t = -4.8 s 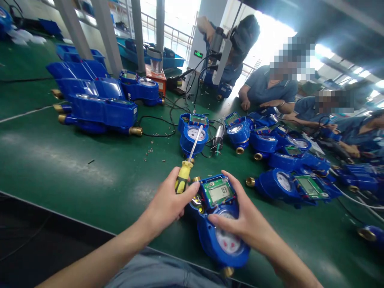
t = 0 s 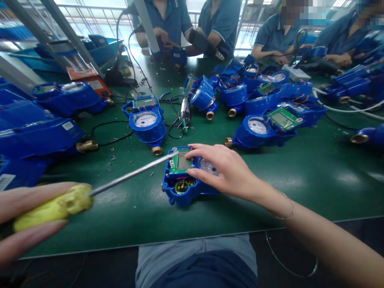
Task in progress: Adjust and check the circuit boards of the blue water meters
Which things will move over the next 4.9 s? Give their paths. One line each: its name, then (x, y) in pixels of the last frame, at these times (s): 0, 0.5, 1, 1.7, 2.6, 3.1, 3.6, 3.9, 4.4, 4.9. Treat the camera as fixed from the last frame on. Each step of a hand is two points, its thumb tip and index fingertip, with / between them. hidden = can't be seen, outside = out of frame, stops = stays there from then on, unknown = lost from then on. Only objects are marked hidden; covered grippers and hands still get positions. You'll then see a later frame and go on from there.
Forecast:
blue water meter with open circuit board: (193, 174) (193, 176) (192, 176) (194, 176) (199, 172) (196, 168) (194, 168) (191, 167) (189, 165) (186, 163)
right hand: (188, 171)/(187, 158) (192, 185)/(187, 169) (193, 191)/(188, 173) (196, 182)/(195, 169) (170, 193)/(183, 189) (171, 185)/(191, 178) (168, 184)/(187, 184) (168, 186)/(188, 182) (168, 185)/(185, 174) (164, 181)/(179, 173)

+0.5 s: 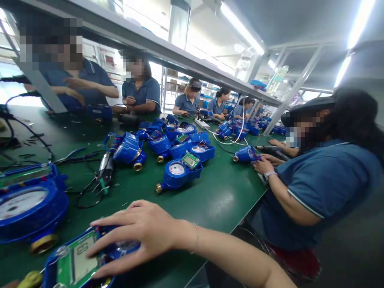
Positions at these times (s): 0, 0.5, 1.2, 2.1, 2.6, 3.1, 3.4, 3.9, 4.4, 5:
blue water meter with open circuit board: (96, 256) (96, 257) (97, 255) (108, 245) (102, 242) (97, 244) (93, 244) (90, 243) (85, 243) (89, 244)
right hand: (92, 271)/(88, 250) (88, 281)/(84, 257) (92, 264)/(93, 246) outside outside/(85, 263) outside/(78, 276) outside/(81, 272) outside/(76, 263) outside/(67, 267) outside/(74, 269)

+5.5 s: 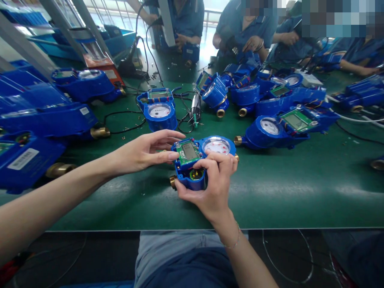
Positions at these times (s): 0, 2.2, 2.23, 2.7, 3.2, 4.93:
blue water meter with open circuit board: (202, 157) hidden hidden hidden (200, 167) hidden

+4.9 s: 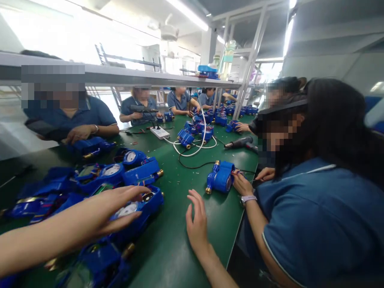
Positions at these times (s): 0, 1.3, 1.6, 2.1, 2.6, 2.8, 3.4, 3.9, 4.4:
dark gray heat gun: (243, 143) hidden (236, 142) (225, 121) (182, 103) (147, 105) hidden hidden hidden
left hand: (143, 213)/(151, 196) (205, 168)/(206, 166) (200, 168)/(199, 165) (193, 163)/(191, 160) unknown

